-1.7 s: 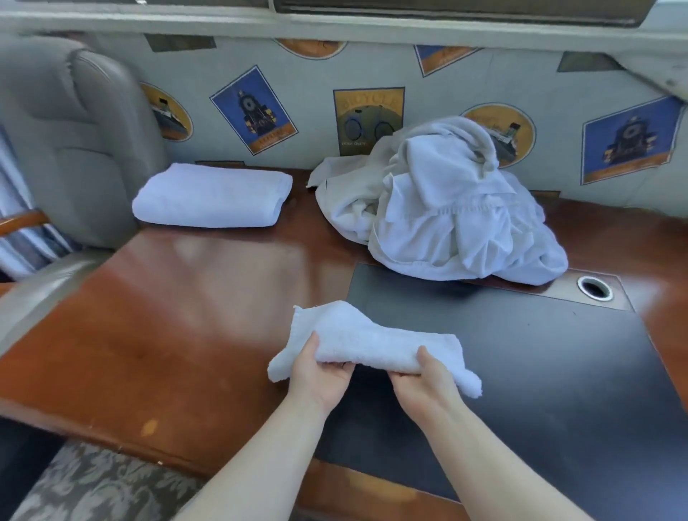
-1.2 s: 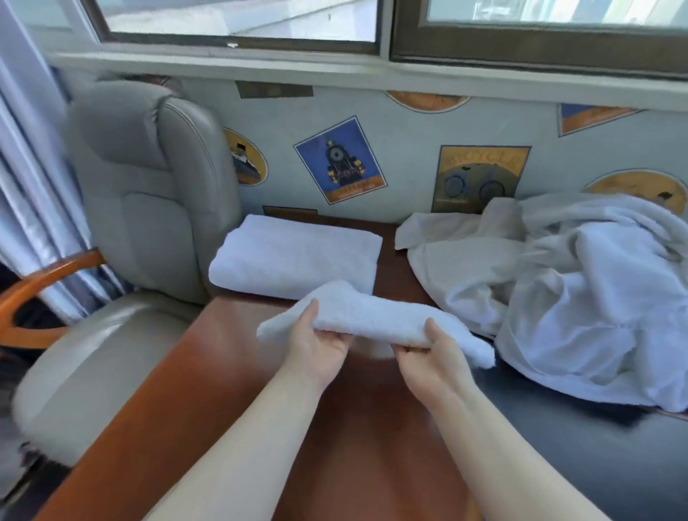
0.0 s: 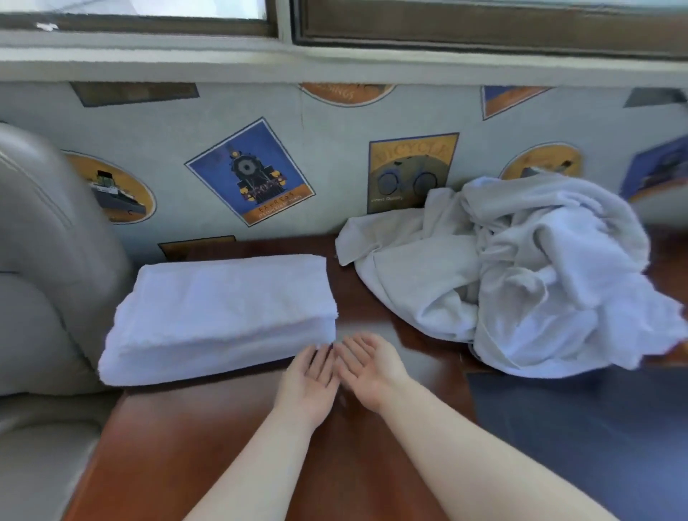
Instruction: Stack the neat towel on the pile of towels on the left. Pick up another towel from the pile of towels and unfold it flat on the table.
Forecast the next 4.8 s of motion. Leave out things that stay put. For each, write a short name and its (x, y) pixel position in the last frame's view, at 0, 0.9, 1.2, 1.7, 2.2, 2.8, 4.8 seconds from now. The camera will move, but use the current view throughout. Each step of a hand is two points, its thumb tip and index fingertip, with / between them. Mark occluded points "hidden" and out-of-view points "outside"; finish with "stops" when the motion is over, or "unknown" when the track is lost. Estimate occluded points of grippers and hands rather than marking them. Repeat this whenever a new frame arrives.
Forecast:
small white towel: (581, 242) (584, 258) (591, 323) outside outside outside hidden
left hand: (317, 348)/(324, 342) (609, 312)/(613, 320) (662, 411)/(646, 416) outside outside outside unknown
right hand: (357, 337)/(346, 336) (646, 322)/(650, 327) (680, 460)/(670, 459) outside outside outside unknown

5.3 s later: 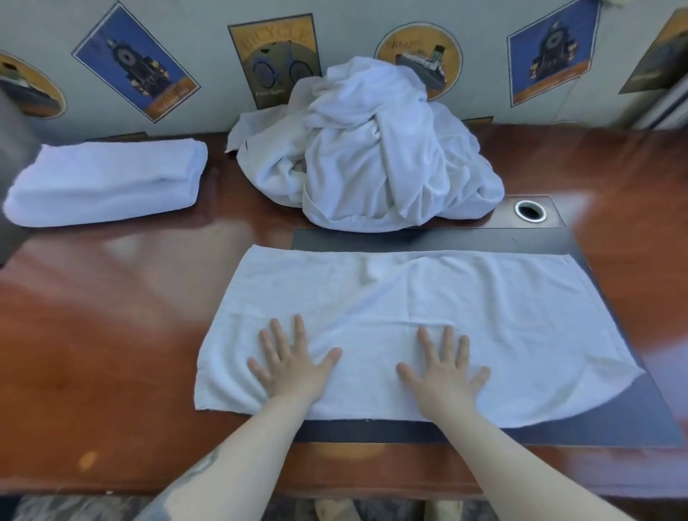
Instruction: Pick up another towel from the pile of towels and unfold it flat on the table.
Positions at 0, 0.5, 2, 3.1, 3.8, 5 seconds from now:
small white towel: (403, 333) (398, 330) (494, 336) (530, 338) (455, 336) (343, 319)
left hand: (337, 346)/(294, 315) (369, 303)/(361, 273) (582, 309)/(582, 279) (603, 258)/(604, 263) (527, 243)/(536, 243) (284, 222)/(300, 224)
right hand: (403, 362)/(424, 328) (376, 334)/(388, 297) (572, 355)/(598, 333) (682, 414)/outside (615, 380)/(642, 377) (276, 388)/(273, 389)

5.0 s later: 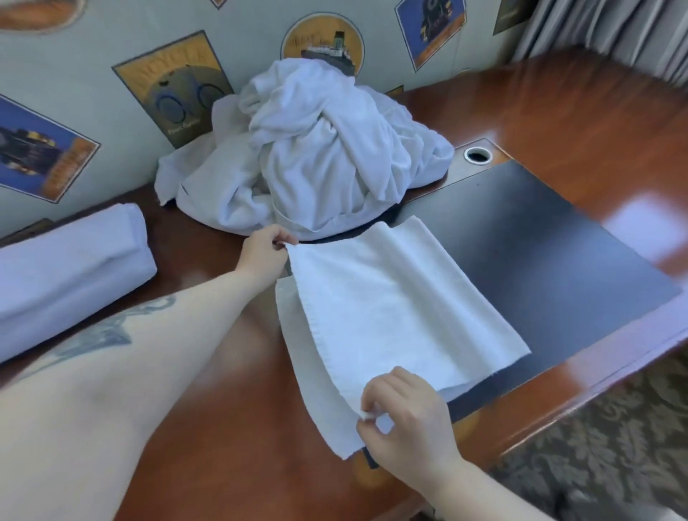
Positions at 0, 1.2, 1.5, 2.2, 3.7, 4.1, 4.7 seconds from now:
small white towel: (392, 317) (361, 331) (370, 329) (388, 325) (390, 329) (397, 327) (394, 320)
left hand: (277, 251)/(294, 246) (295, 301)/(306, 285) (366, 345)/(352, 313) (356, 343)/(343, 314) (394, 297)/(373, 275) (356, 274)/(337, 258) (359, 268)/(336, 253)
right hand: (372, 414)/(374, 416) (345, 446)/(331, 418) (433, 384)/(416, 363) (514, 350)/(501, 313) (459, 304)/(434, 286) (413, 220)/(397, 219) (400, 232)/(404, 228)

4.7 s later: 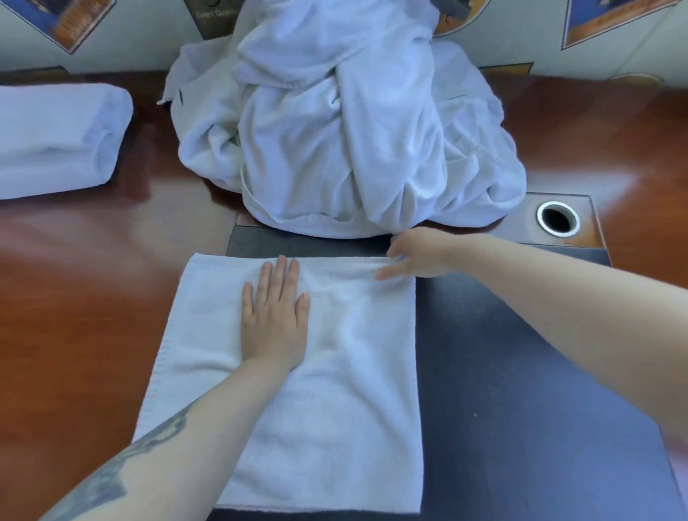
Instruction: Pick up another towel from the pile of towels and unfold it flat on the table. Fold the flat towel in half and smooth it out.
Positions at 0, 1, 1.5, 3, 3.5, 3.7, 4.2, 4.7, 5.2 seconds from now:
small white towel: (296, 378) (283, 368) (297, 374) (309, 450) (310, 459) (310, 415) (316, 372) stops
left hand: (300, 292)/(288, 258) (368, 310)/(358, 265) (232, 367)/(213, 326) outside (165, 512)/(190, 497) (174, 437)/(203, 416) (207, 331)/(237, 326) (191, 324)/(196, 318) (195, 374)/(184, 380)
right hand: (374, 275)/(392, 267) (373, 419)/(402, 374) (411, 299)/(429, 268) outside/(421, 512) outside/(430, 494) (444, 455)/(421, 431) (419, 337)/(404, 339) (438, 337)/(449, 320) (447, 374)/(448, 402)

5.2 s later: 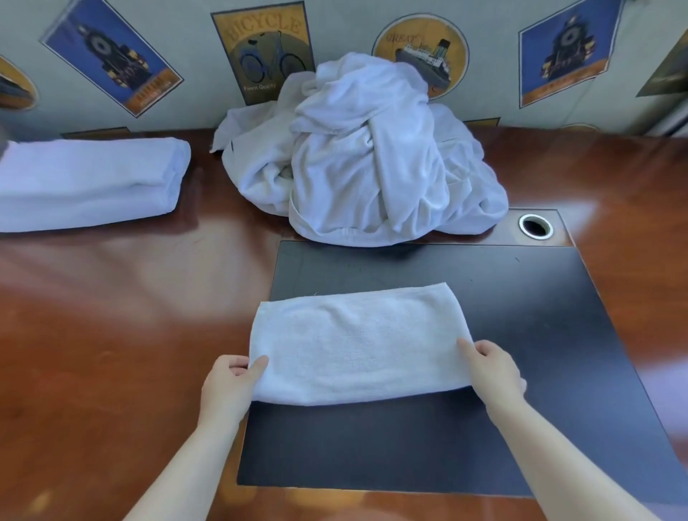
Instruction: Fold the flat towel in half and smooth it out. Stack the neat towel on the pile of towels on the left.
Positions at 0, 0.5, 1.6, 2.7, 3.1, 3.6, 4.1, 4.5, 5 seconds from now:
small white towel: (360, 346) (359, 356) (371, 370) (175, 269) (84, 201) (39, 98) (94, 167) stops
left hand: (261, 354)/(251, 361) (258, 378)/(242, 379) (344, 390)/(353, 389) (75, 270)/(105, 254) outside/(12, 181) outside (22, 175)/(26, 170) outside/(34, 187) (174, 225)/(197, 223)
right hand: (467, 342)/(471, 363) (479, 353)/(484, 366) (424, 379)/(401, 375) (193, 254)/(187, 253) (85, 180)/(89, 182) (46, 80)/(57, 88) (124, 168)/(129, 171) (155, 186)/(138, 186) (270, 208)/(279, 209)

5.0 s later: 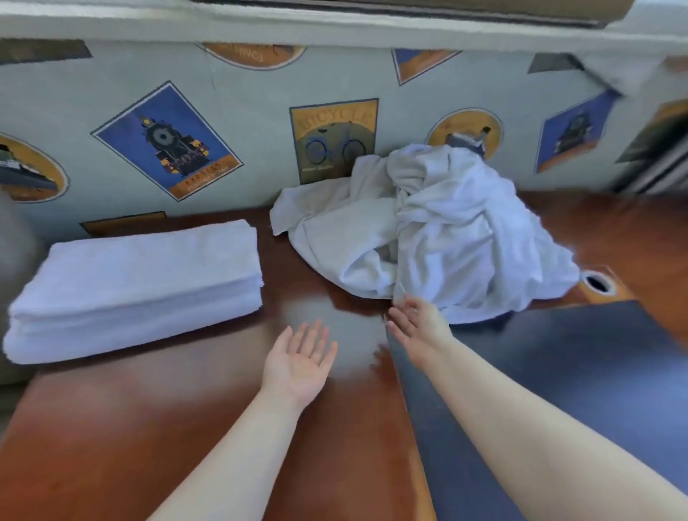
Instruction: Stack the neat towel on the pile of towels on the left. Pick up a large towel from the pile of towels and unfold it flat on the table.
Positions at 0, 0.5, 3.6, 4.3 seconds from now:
large white towel: (462, 242) (450, 246) (658, 354) outside
left hand: (296, 329)/(313, 322) (421, 338)/(430, 326) outside outside
right hand: (404, 301)/(400, 298) (502, 236)/(508, 240) outside outside

